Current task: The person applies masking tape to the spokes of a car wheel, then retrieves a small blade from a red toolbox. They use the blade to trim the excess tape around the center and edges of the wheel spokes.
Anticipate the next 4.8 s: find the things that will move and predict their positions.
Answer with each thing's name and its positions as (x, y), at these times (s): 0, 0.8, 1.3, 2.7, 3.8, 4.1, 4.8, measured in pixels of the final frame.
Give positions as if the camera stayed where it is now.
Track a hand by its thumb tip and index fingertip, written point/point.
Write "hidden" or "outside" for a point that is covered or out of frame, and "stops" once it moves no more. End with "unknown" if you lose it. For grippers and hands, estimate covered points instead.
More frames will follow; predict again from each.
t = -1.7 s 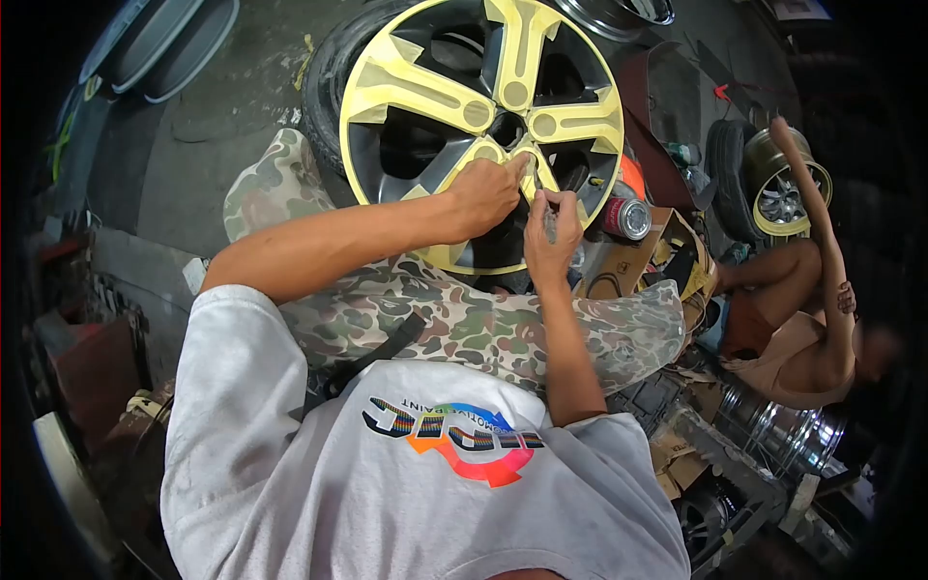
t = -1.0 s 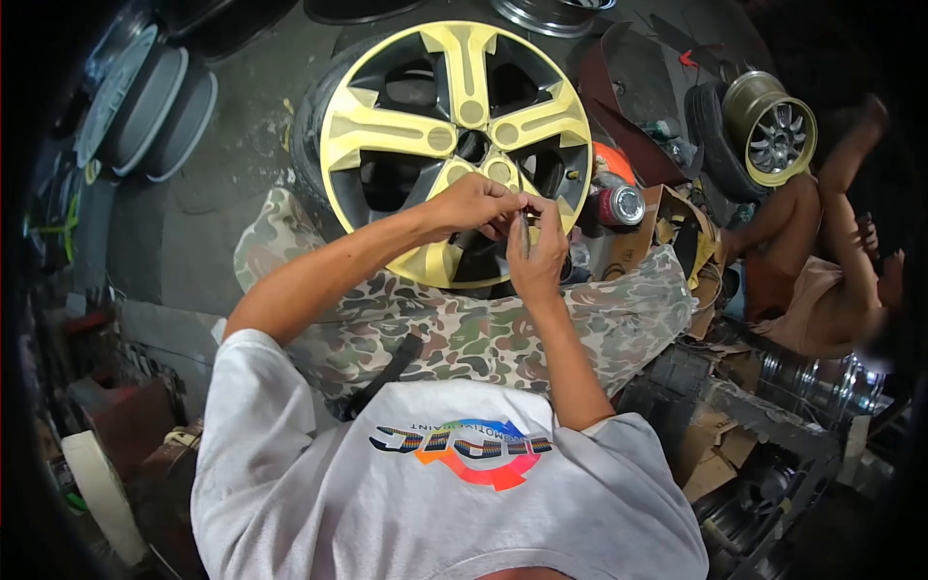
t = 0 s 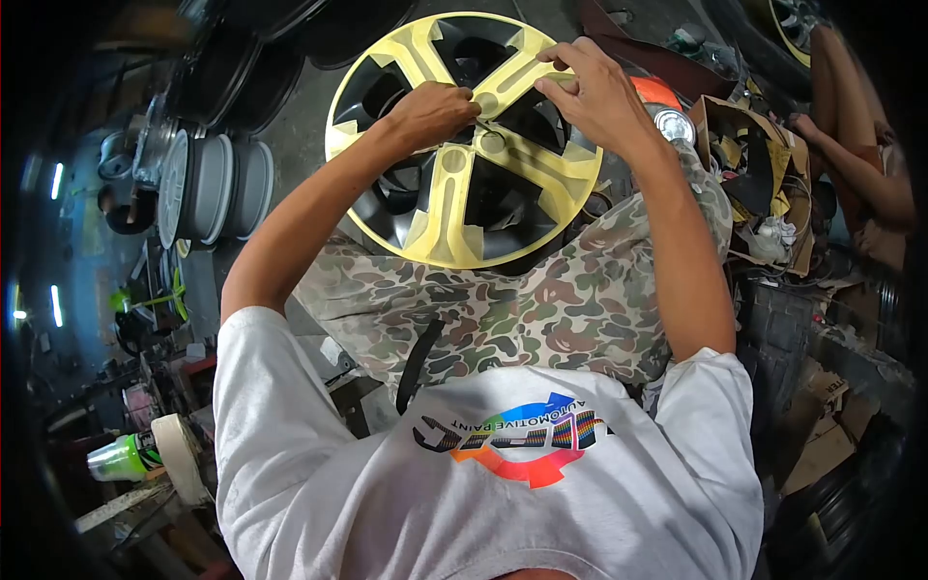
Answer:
narrow metal cutter blade: (484, 125) (484, 127) (482, 128) (478, 137) (487, 134) (481, 136) (473, 141)
left hand: (471, 119)/(464, 113) (459, 115)/(466, 112) (460, 117)/(454, 114) (460, 138)/(451, 137) (467, 118)/(464, 119) (461, 124)/(459, 126) (459, 138)/(452, 143)
right hand: (543, 80)/(548, 56) (548, 113)/(553, 93) (545, 118)/(551, 100) (557, 140)/(562, 123) (550, 143)/(556, 130) (557, 143)/(562, 129) (552, 147)/(556, 134)

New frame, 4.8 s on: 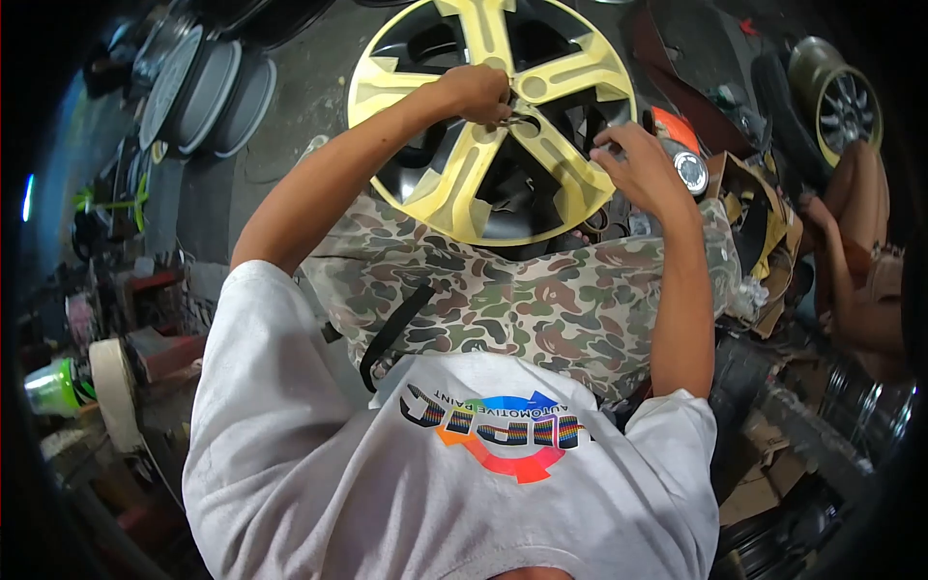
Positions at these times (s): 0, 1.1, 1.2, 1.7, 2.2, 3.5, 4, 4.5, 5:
left hand: (504, 113)/(494, 115) (505, 120)/(498, 123) (497, 120)/(491, 124) (522, 222)/(506, 215) (538, 316)/(534, 294) (341, 61)/(333, 80) (331, 67)/(325, 85) (313, 79)/(311, 95) (320, 80)/(316, 96)
right hand: (599, 155)/(605, 144) (518, 131)/(530, 123) (513, 130)/(518, 122) (540, 123)/(554, 121) (581, 117)/(588, 117) (619, 375)/(622, 377) (618, 367)/(624, 373) (635, 384)/(637, 391) (620, 379)/(620, 381)

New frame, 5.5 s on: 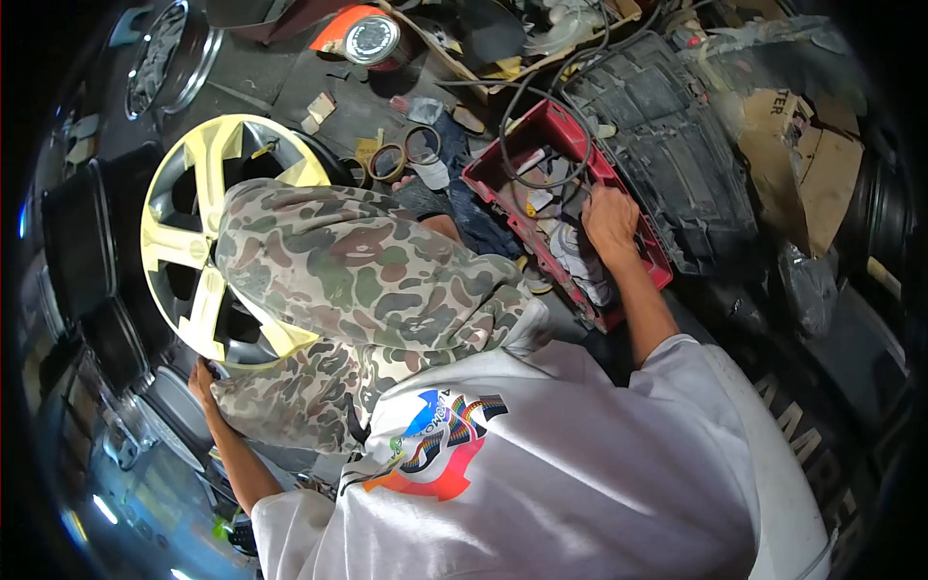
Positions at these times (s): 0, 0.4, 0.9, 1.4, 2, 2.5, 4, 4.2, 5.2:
crumpled white rag: (576, 255) (577, 254) (578, 253) (541, 195) (529, 180) stops
right hand: (591, 195)/(596, 201) (528, 212)/(539, 206) (584, 263)/(618, 245) (542, 197)/(571, 190) (570, 199)/(570, 197) (593, 248)/(620, 236) (591, 239)/(597, 223) (588, 230)/(592, 215) (603, 232)/(606, 231)

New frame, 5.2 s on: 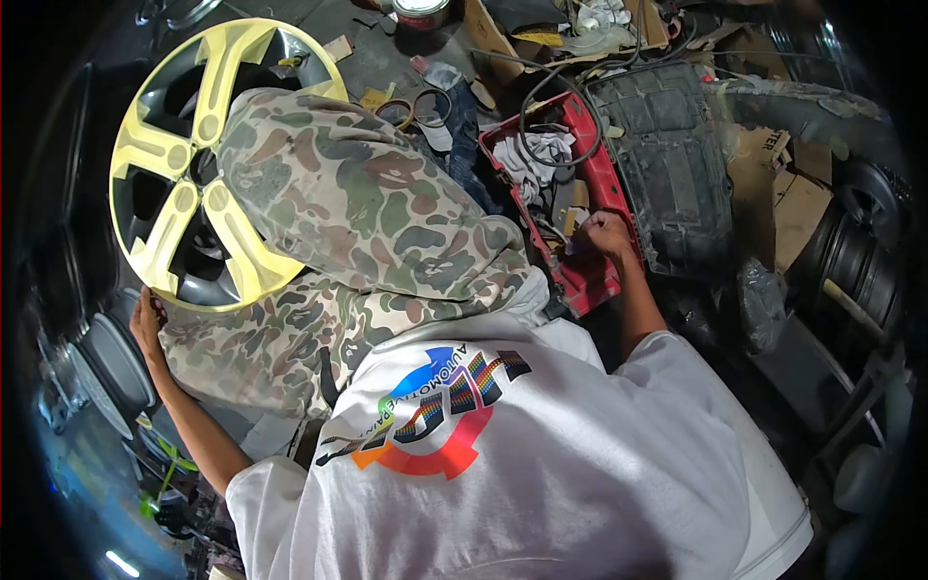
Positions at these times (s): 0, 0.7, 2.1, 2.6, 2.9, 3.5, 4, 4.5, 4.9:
small shiny snap-off blade: (583, 222) (581, 168) (202, 213) (220, 212) (227, 214) (273, 232) (211, 229) (219, 226) (245, 202)
left hand: (143, 286)/(155, 301) (109, 300)/(120, 294) (163, 208)/(203, 223) (171, 209)/(208, 222) (181, 208)/(214, 222) (203, 222)/(211, 234) (205, 224)/(226, 234) (222, 226)/(234, 237) (263, 234)/(247, 190)
right hand: (585, 226)/(587, 225) (579, 170)/(578, 142) (211, 209)/(231, 197) (234, 208)/(247, 197) (240, 212)/(253, 202) (266, 232)/(276, 237) (223, 241)/(206, 222) (236, 234)/(208, 217) (254, 210)/(245, 190)

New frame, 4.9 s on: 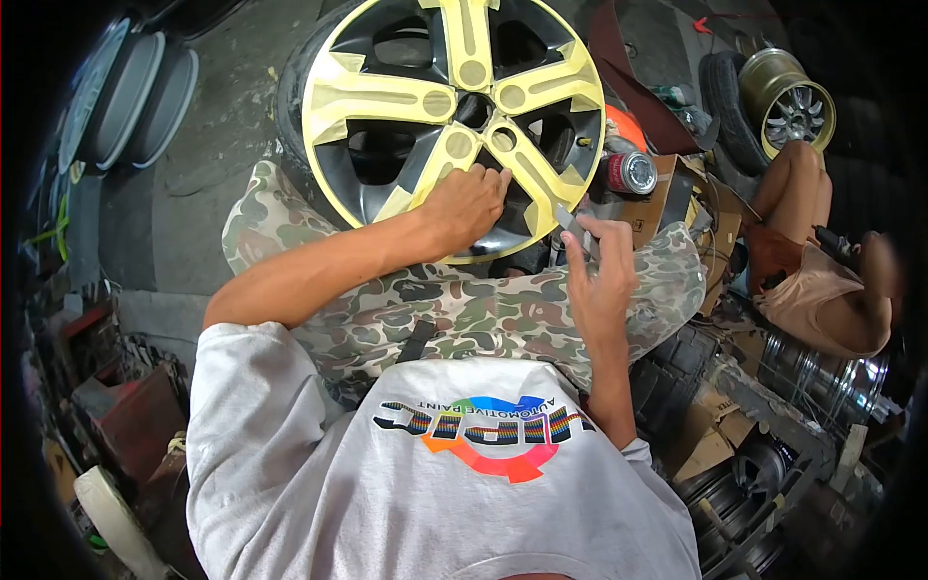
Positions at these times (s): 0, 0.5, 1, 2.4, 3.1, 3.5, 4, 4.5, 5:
small shiny snap-off blade: (571, 225) (567, 233) (564, 239) (524, 195) (514, 170) (508, 165) (512, 173) (507, 175) (509, 161)
left hand: (473, 212)/(503, 175) (457, 158)/(484, 129) (468, 172)/(488, 142) (520, 180)/(511, 195) (500, 187)/(490, 184) (492, 183)/(485, 181) (485, 183)/(478, 179) (482, 180)/(477, 176) (505, 175)/(499, 180)
right hand: (571, 237)/(586, 223) (569, 245)/(580, 232) (565, 246)/(574, 235) (523, 200)/(528, 188) (510, 175)/(522, 159) (503, 166)/(512, 155) (513, 167)/(516, 160) (510, 165)/(514, 158) (507, 182)/(521, 159)

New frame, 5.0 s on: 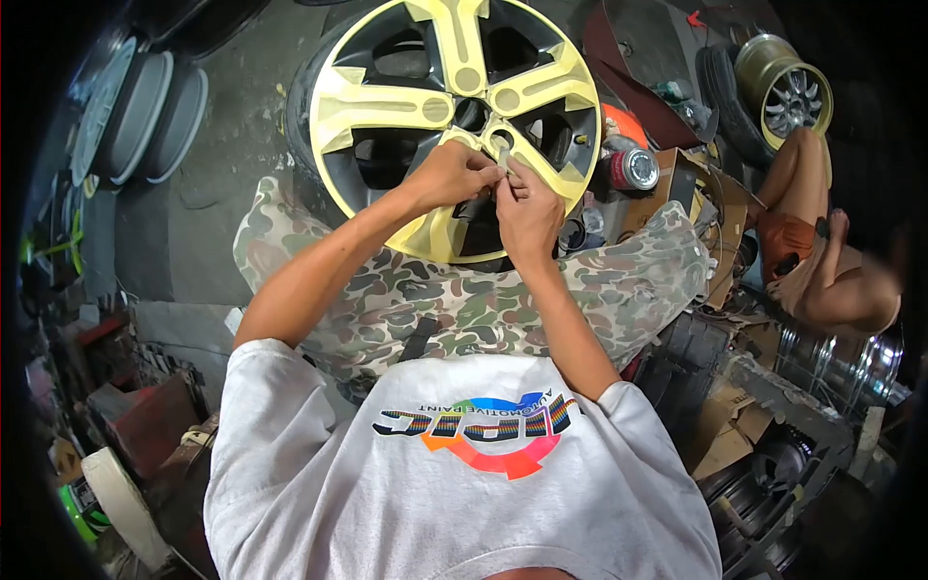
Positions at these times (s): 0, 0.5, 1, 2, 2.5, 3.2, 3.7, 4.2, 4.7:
small shiny snap-off blade: (503, 161) (491, 164) (490, 133) (495, 133) (489, 140) (492, 140) (493, 140) (490, 149) (485, 149)
left hand: (500, 174)/(495, 180) (478, 174)/(476, 184) (490, 124)/(481, 118) (489, 134)/(492, 126) (489, 147)/(482, 143) (494, 144)/(490, 131) (490, 147)/(483, 144) (493, 152)/(483, 150) (488, 153)/(479, 143)
right hand: (502, 181)/(514, 159) (477, 201)/(492, 173) (492, 206)/(497, 182) (491, 213)/(492, 192) (487, 215)/(486, 197) unknown

